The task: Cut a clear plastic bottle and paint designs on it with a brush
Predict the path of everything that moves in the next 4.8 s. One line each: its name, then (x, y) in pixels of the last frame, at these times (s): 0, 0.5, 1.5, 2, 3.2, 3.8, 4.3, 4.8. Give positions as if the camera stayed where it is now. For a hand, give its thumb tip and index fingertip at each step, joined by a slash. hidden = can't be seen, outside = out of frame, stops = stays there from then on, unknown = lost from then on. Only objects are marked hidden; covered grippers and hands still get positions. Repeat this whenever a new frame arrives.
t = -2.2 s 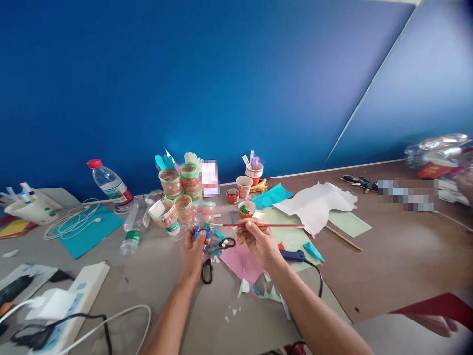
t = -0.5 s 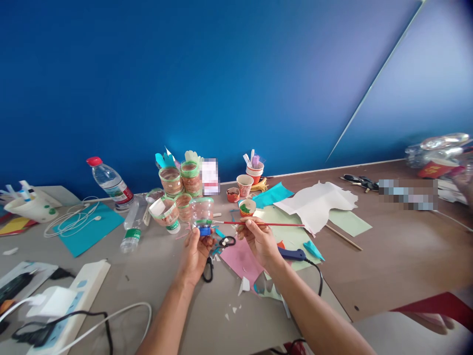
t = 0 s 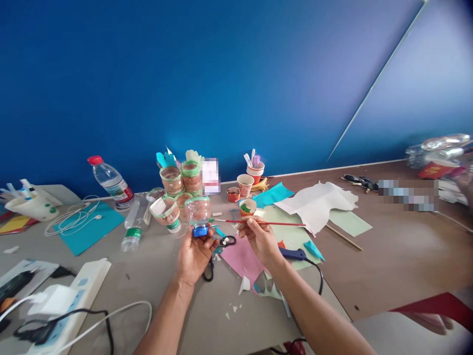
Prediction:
cut clear bottle top with blue cap: (200, 212) (200, 213) (200, 211) (195, 212) (223, 226) (224, 227) (225, 228) (230, 227)
red paintbrush: (259, 223) (259, 225) (259, 224) (259, 223) (278, 238) stops
left hand: (197, 226)/(208, 226) (197, 225)/(205, 229) (196, 226)/(202, 231) (194, 228)/(200, 230) (204, 224)/(209, 240) stops
right hand: (248, 219)/(245, 220) (247, 222)/(243, 222) (247, 220)/(244, 220) (250, 218)/(247, 219) (257, 222)/(248, 218) (249, 226)/(240, 223) (248, 228)/(240, 226) (250, 224)/(244, 221)

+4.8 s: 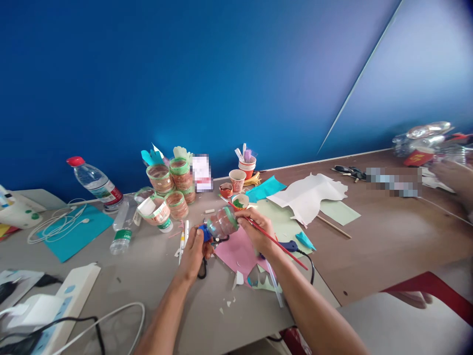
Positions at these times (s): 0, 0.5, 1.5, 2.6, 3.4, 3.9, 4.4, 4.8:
cut clear bottle top with blue cap: (221, 224) (226, 223) (197, 211) (192, 210) (195, 209) (189, 209) (189, 209) (194, 209)
red paintbrush: (266, 235) (271, 229) (255, 234) (255, 233) (255, 232) (252, 227) stops
right hand: (241, 220)/(234, 217) (245, 214)/(240, 211) (237, 225)/(227, 232) (234, 225)/(226, 231) (236, 224)/(228, 229) (238, 220)/(230, 226) stops

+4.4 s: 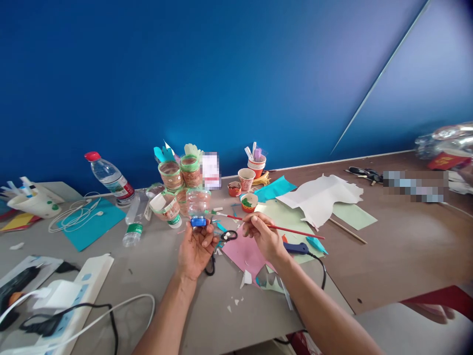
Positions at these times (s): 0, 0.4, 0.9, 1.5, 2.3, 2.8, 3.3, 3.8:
left hand: (193, 219)/(207, 222) (196, 218)/(213, 223) (200, 219)/(211, 224) (202, 221)/(212, 232) (195, 219)/(206, 227) stops
right hand: (252, 216)/(245, 223) (249, 217)/(242, 223) (250, 217)/(242, 223) (247, 223)/(239, 230) stops

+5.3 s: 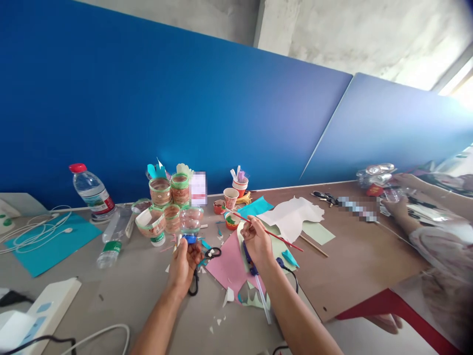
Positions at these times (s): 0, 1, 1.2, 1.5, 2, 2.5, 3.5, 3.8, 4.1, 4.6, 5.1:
red paintbrush: (265, 231) (278, 201) (269, 193) (268, 185) (264, 179) (251, 179) (243, 185) (244, 185) (245, 185) (250, 181) (243, 186)
left hand: (188, 238)/(195, 246) (195, 242)/(195, 244) (199, 242)/(195, 241) (199, 244)/(195, 241) (200, 245)/(192, 240) (199, 244)/(189, 239) stops
right hand: (252, 219)/(249, 219) (258, 196)/(258, 195) (255, 189)/(255, 190) (248, 184)/(250, 186) (246, 180)/(247, 184) (240, 183)/(241, 189) (239, 186)/(238, 192) (239, 184)/(239, 192) (239, 185)/(239, 191) (247, 180)/(245, 186) (239, 185)/(240, 190)

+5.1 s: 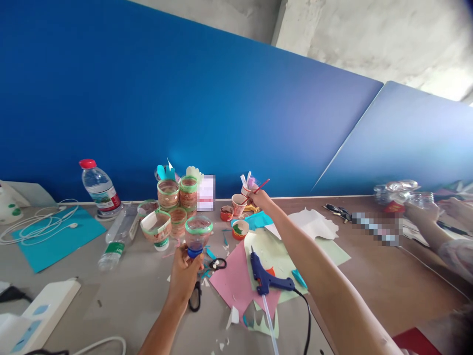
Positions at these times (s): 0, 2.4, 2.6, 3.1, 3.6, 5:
red paintbrush: (254, 193) (256, 185) (257, 188) (269, 186) hidden (261, 194)
right hand: (250, 192)/(251, 197) (249, 187)/(246, 194) (250, 189)/(249, 194) (262, 184)/(256, 190) unknown

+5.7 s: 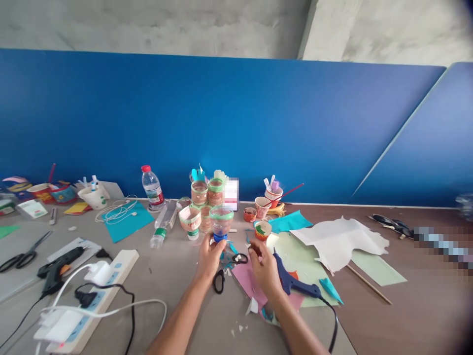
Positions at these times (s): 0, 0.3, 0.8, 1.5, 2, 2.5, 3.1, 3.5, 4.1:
cut clear bottle top with blue cap: (221, 222) (220, 221) (166, 233) (169, 226) stops
clear bottle with green label: (163, 225) (163, 225) (163, 225) (163, 225) (163, 225) (163, 225) (163, 225) (158, 229) (148, 219)
left hand: (226, 239)/(222, 236) (223, 241)/(220, 239) (174, 249)/(169, 247) (177, 240)/(169, 238) (178, 237)/(171, 239) (179, 237)/(170, 238) (167, 242)/(157, 240) (155, 240)/(142, 230) (145, 236)/(136, 232)

